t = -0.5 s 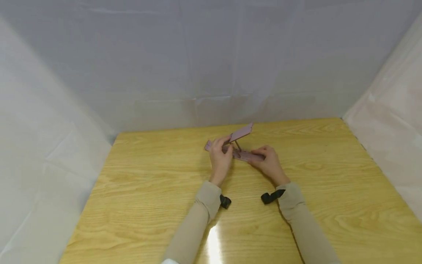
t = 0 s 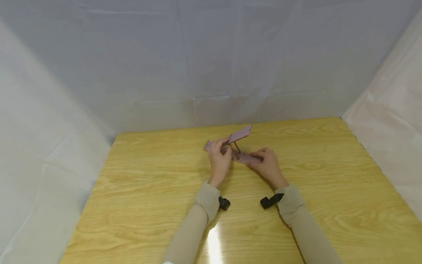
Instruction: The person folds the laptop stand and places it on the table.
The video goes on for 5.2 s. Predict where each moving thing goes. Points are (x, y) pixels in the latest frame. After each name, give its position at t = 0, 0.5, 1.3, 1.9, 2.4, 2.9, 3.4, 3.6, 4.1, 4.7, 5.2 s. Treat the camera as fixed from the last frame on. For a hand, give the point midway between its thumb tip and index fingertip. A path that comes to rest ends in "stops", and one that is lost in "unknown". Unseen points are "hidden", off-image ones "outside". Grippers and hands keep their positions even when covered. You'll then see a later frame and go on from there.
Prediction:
pink folding laptop stand: (234, 148) (233, 149) (233, 153) (233, 153) (234, 154) (234, 154) (233, 154) (232, 154) (230, 155) stops
right hand: (242, 158) (241, 162) (238, 170) (236, 170) (237, 170) (234, 169) (231, 171) (230, 171) (226, 174) stops

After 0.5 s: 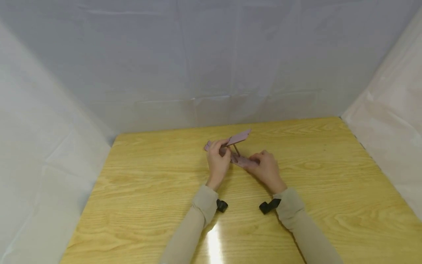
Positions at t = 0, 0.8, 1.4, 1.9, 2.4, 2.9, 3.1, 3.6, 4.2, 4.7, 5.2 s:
pink folding laptop stand: (233, 150) (233, 153) (233, 154) (234, 154) (234, 154) (233, 154) (232, 154) (230, 155) stops
right hand: (241, 162) (238, 170) (236, 170) (237, 170) (234, 169) (231, 171) (230, 171) (226, 174) (223, 175) (225, 174) (227, 165)

